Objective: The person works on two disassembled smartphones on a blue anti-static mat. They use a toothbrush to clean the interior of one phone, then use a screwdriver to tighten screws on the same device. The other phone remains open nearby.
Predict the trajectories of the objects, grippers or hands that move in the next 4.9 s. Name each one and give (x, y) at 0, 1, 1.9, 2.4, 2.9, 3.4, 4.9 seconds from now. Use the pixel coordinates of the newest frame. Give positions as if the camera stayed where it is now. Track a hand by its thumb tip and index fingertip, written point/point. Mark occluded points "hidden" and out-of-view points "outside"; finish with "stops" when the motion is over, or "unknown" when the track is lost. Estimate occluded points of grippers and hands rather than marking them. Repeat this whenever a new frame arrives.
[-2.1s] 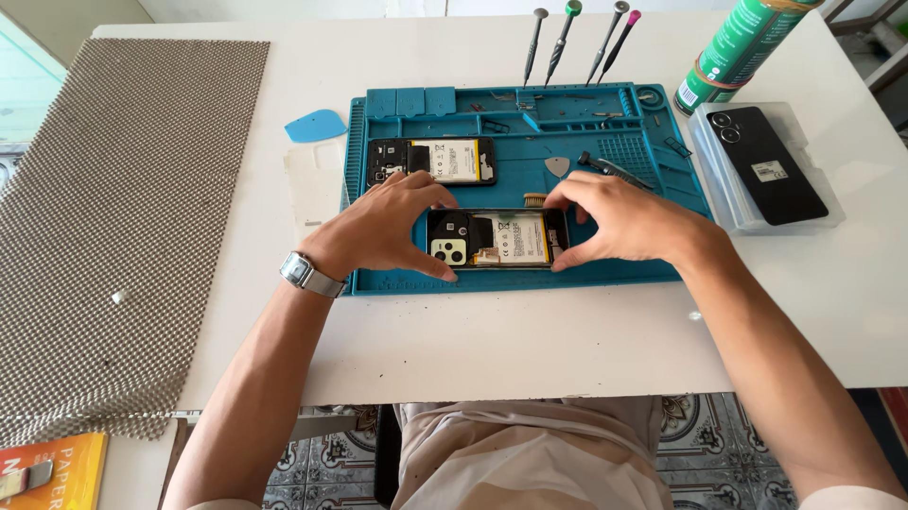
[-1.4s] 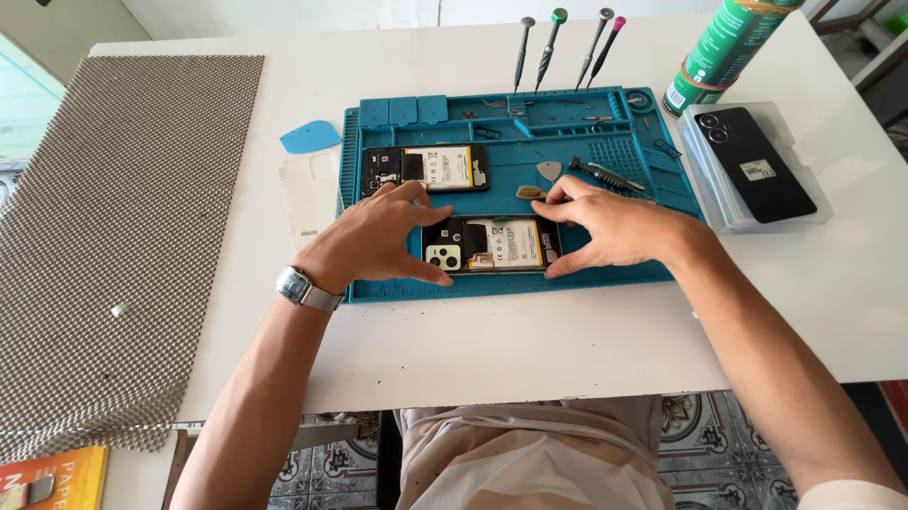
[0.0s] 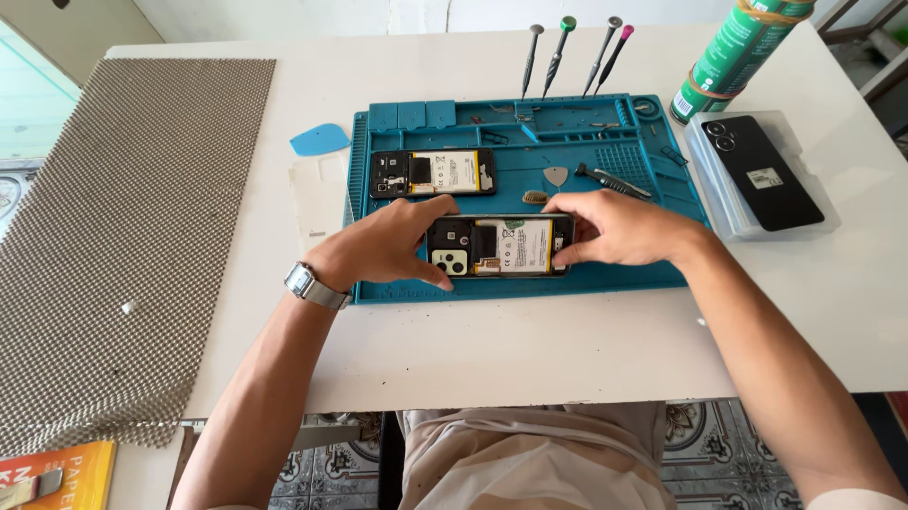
open smartphone with pale square camera module: (501, 245) (500, 247) (508, 246) (501, 266) (502, 246) (504, 246) (498, 235)
left hand: (446, 291)/(448, 223) (436, 248)/(437, 226) (473, 256)/(468, 239) (477, 280)/(458, 273) (457, 248)/(438, 235) (471, 246)/(462, 224) (454, 274)/(448, 204)
right hand: (556, 265)/(542, 233) (555, 225)/(550, 239) (530, 257)/(525, 237) (524, 285)/(526, 275) (540, 249)/(553, 235) (539, 246)/(546, 237) (551, 272)/(549, 187)

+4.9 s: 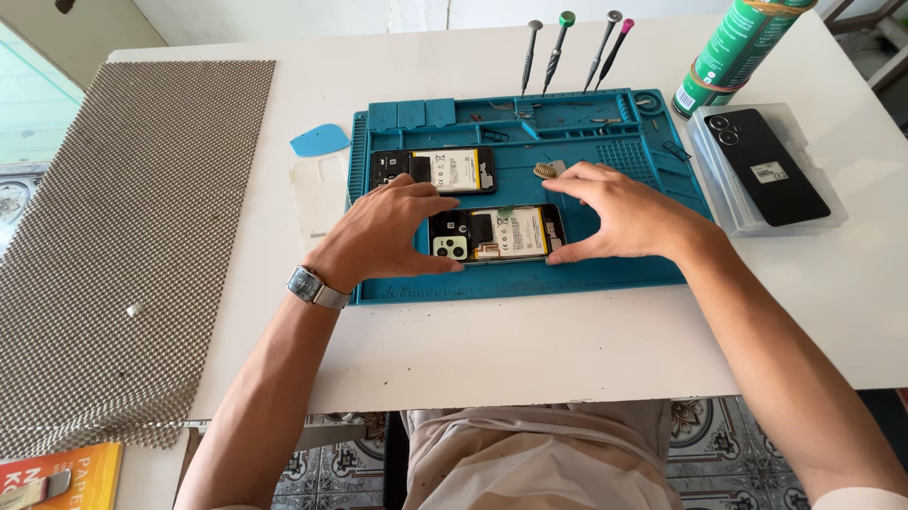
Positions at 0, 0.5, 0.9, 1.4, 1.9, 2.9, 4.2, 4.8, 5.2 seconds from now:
open smartphone with pale square camera module: (497, 234) (494, 232) (492, 235) (489, 234) (496, 237) (493, 227) (502, 213) (496, 224) (499, 245)
left hand: (453, 273)/(446, 203) (460, 279)/(454, 211) (429, 280)/(435, 209) (428, 281)/(433, 207) (443, 272)/(452, 240) (428, 280)/(432, 223) (440, 201)/(429, 199) (435, 237)/(416, 227) (432, 285)/(424, 241)
right hand: (550, 270)/(547, 184) (542, 271)/(535, 202) (552, 264)/(537, 205) (549, 265)/(539, 205) (550, 268)/(540, 206) (549, 228)/(555, 211) (551, 190)/(555, 196) (550, 245)/(551, 223) (558, 302)/(544, 235)

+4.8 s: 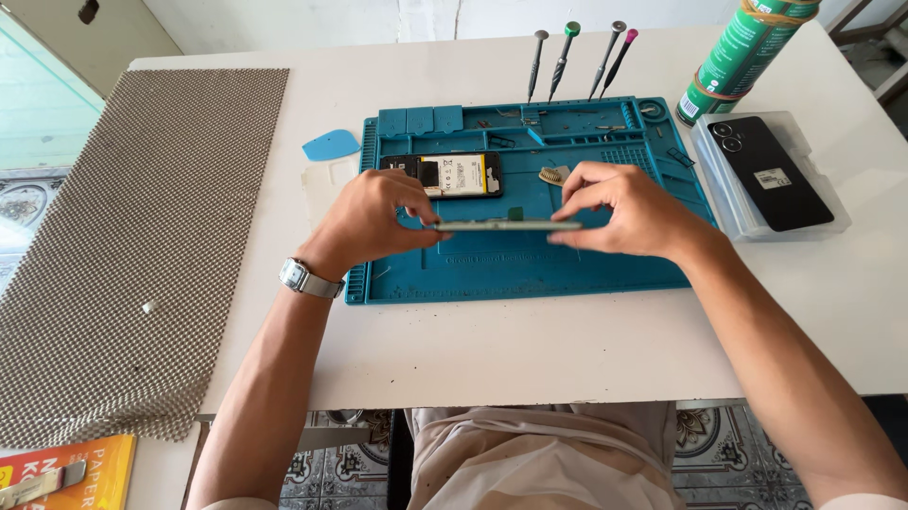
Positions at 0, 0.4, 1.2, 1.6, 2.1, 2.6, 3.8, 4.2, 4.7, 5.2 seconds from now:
open smartphone with pale square camera module: (505, 225) (508, 245) (508, 249) (504, 249) (512, 247) (503, 247) stops
left hand: (445, 236)/(426, 227) (441, 284)/(434, 241) (449, 282)/(447, 220) (482, 299)/(484, 251) (504, 316)/(507, 277) (483, 296)/(457, 221) (465, 283)/(434, 230) (455, 278)/(434, 205) (443, 308)/(432, 233) (440, 291)/(437, 232)
right hand: (558, 246)/(560, 225) (566, 303)/(552, 237) (574, 229)/(571, 208) (564, 286)/(548, 274) (549, 296)/(531, 281) (564, 226)/(544, 202) (591, 220)/(565, 214) (590, 239)/(565, 240) (601, 243)/(570, 248) (549, 277)/(534, 222)

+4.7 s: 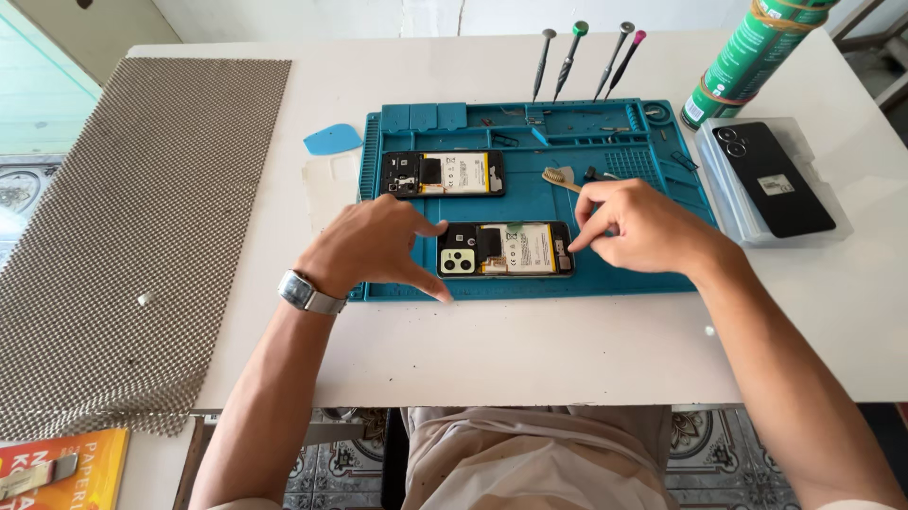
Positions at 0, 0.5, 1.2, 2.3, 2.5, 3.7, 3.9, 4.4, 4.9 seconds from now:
bamboo toothbrush: (569, 186) (569, 186) (594, 196) (530, 231) (527, 231) (562, 179) (510, 220) (523, 204) (556, 213)
left hand: (445, 307)/(435, 231) (442, 290)/(439, 230) (483, 316)/(457, 228) (458, 300)/(447, 216) (458, 293)/(448, 221) (462, 275)/(462, 205) (465, 275)/(470, 199) stops
right hand: (604, 246)/(573, 250) (551, 278)/(537, 223) (582, 206)/(590, 185) (537, 240)/(526, 226) (535, 244)/(515, 232) (572, 197)/(553, 181) (541, 233)/(511, 217) (539, 213)/(521, 203) (575, 223)/(550, 210)

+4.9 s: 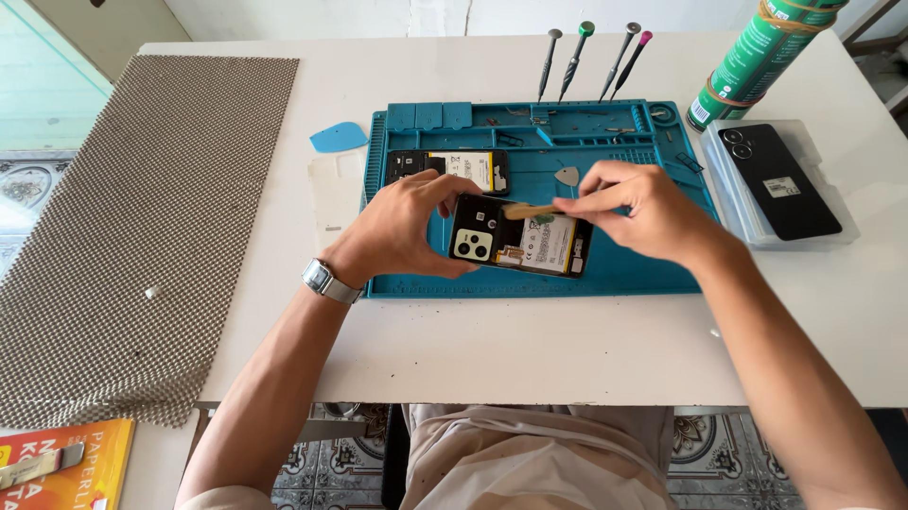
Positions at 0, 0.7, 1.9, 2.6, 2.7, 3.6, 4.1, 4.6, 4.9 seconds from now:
open smartphone with pale square camera module: (521, 237) (516, 238) (505, 247) (492, 248) (492, 248) (498, 247) (510, 247) (523, 247) (527, 248)
bamboo toothbrush: (559, 208) (659, 207) (599, 255) (497, 272) (492, 274) (502, 270) (621, 165) (636, 164) (631, 162)
left hand: (468, 268)/(476, 193) (459, 275)/(460, 202) (442, 286)/(447, 217) (436, 292)/(448, 223) (436, 292)/(447, 222) (439, 293)/(446, 222) (470, 290)/(466, 202) (509, 291)/(510, 221) (517, 292)/(513, 228)
right hand: (579, 219)/(554, 206) (660, 219)/(647, 206) (612, 262)/(606, 256) (522, 284)/(502, 267) (516, 285)/(496, 269) (520, 285)/(498, 267) (622, 179)/(606, 156) (633, 175)/(617, 158) (630, 174)/(617, 155)

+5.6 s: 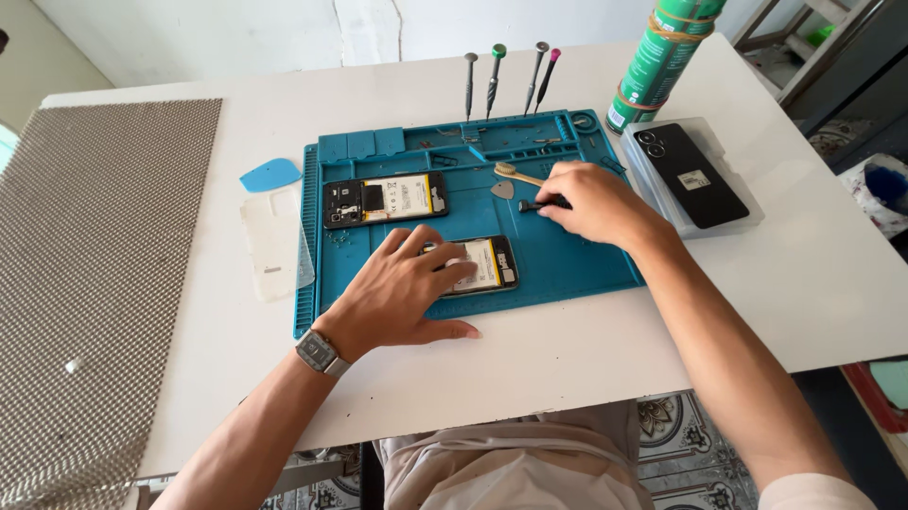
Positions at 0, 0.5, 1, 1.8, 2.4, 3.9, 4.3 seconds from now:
open smartphone with pale square camera module: (465, 268) (465, 268) (465, 268) (465, 268) (465, 268) (453, 272) (438, 274)
dark gray precision screwdriver: (549, 203) (561, 164) (545, 169) (569, 193) (544, 184) (496, 195) (496, 198)
left hand: (479, 335)/(469, 270) (448, 326)/(444, 237) (469, 343)/(468, 277) (474, 346)/(471, 286) (479, 307)/(464, 260) (480, 297)/(469, 246) (507, 355)/(498, 280)
right hand: (541, 214)/(540, 202) (558, 161)/(566, 146) (546, 194)/(539, 139) (567, 207)/(553, 162) (545, 203)/(543, 147) (497, 218)/(513, 168) (500, 216)/(511, 167)

